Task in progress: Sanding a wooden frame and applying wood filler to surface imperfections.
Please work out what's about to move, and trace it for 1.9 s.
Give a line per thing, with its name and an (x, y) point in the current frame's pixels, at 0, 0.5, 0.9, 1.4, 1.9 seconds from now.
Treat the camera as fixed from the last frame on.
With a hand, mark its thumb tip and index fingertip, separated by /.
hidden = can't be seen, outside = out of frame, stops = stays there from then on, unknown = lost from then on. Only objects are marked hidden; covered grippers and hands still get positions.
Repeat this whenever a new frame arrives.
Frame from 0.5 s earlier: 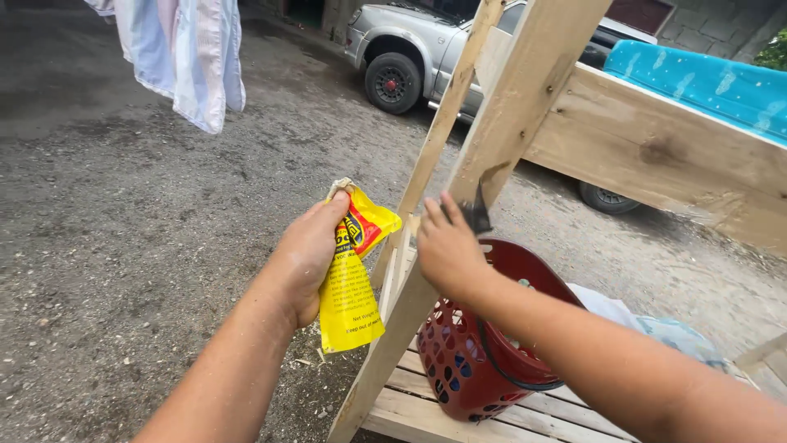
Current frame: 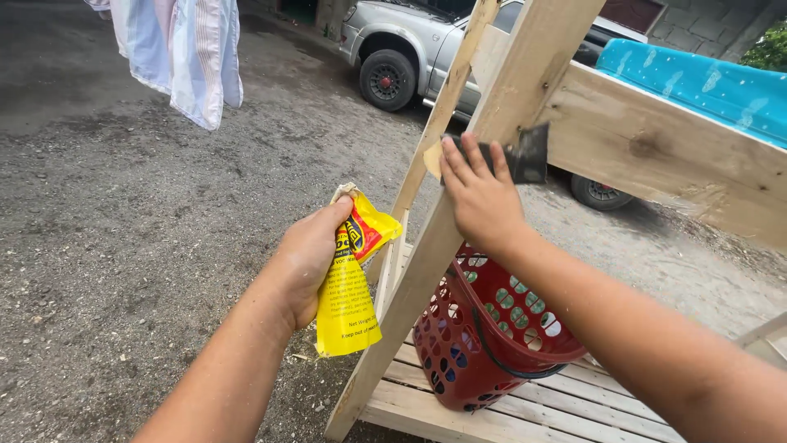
yellow wood filler pouch: (348, 274) (352, 269) (394, 258) (433, 257) (413, 289)
dark sandpaper sheet: (498, 158) (513, 139) (514, 144) (491, 103) (454, 136)
left hand: (346, 200)/(368, 215) (350, 196)/(370, 217) (387, 187)/(407, 204) (422, 189)/(438, 206) (392, 226)/(410, 235)
right hand: (458, 189)/(446, 154) (470, 162)/(456, 124) (466, 173)/(454, 135) (452, 137)/(446, 94) (421, 172)/(411, 142)

